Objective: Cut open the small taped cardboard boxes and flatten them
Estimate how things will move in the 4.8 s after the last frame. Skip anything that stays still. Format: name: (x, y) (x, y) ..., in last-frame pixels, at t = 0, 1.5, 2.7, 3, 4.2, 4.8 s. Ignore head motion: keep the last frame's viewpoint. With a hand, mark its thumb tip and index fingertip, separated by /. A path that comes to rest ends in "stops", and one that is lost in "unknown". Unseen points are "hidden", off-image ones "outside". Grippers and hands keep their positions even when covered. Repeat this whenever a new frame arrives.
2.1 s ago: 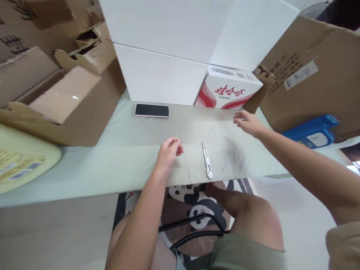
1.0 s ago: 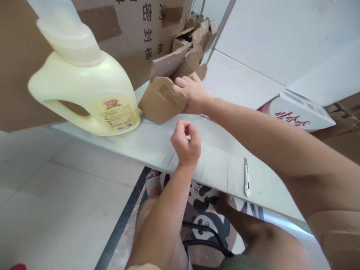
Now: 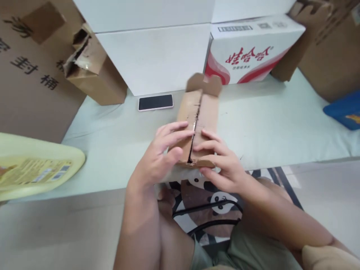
small brown cardboard box: (197, 124) (213, 132) (219, 136) (214, 141) (226, 146) (225, 145)
white utility knife: (222, 155) (222, 155) (222, 155) (222, 155) (270, 130) (248, 143)
left hand: (180, 148)/(191, 137) (177, 126)/(167, 109) (175, 125)/(187, 127) (179, 128)/(173, 114) (197, 141)/(205, 130) (198, 141)/(204, 131)
right hand: (200, 171)/(192, 170) (231, 150)/(252, 115) (248, 150)/(230, 146) (224, 160)/(214, 143) (247, 119)/(244, 120) (229, 130)/(227, 124)

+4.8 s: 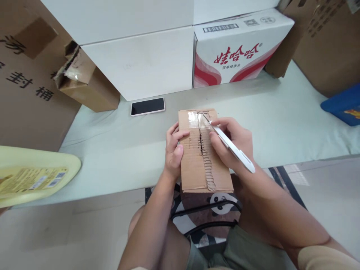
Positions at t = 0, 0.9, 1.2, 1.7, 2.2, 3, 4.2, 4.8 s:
white utility knife: (231, 146) (230, 148) (231, 150) (232, 154) (233, 157) (236, 156) (240, 154) (240, 154)
right hand: (211, 134)/(210, 128) (216, 134)/(214, 130) (215, 135)/(213, 132) (217, 138)/(214, 137) (218, 141)/(216, 140) (218, 141)/(216, 138) stops

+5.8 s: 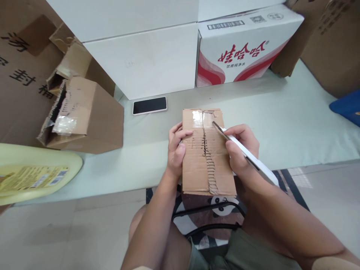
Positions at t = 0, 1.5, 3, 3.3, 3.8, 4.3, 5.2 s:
small brown cardboard box: (206, 151) (207, 152) (207, 151) (209, 151) (196, 150) (186, 147) (191, 132)
white utility knife: (247, 155) (246, 154) (245, 156) (254, 152) (250, 143) (229, 145) (234, 143)
left hand: (182, 145)/(192, 135) (183, 145)/(192, 135) (182, 143)/(192, 133) (184, 144)/(194, 134) (173, 141)/(179, 132) (160, 131)/(162, 127) (167, 134)/(166, 129)
right hand: (225, 142)/(224, 138) (227, 142)/(224, 139) (226, 145)/(225, 142) (240, 142)/(237, 135) (239, 133)/(236, 128) (215, 137)/(218, 139) (213, 145)/(226, 135)

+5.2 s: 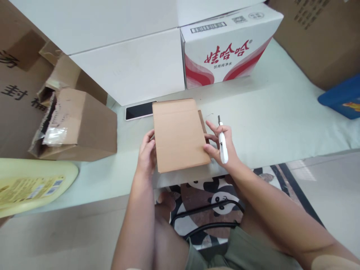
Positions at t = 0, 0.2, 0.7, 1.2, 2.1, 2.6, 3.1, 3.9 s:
right hand: (202, 146)/(215, 136) (209, 141)/(219, 133) (203, 159)/(217, 139) (200, 162)/(213, 141) (204, 148)/(213, 139) (205, 147)/(212, 138) (205, 144)/(212, 138) (205, 144)/(212, 138)

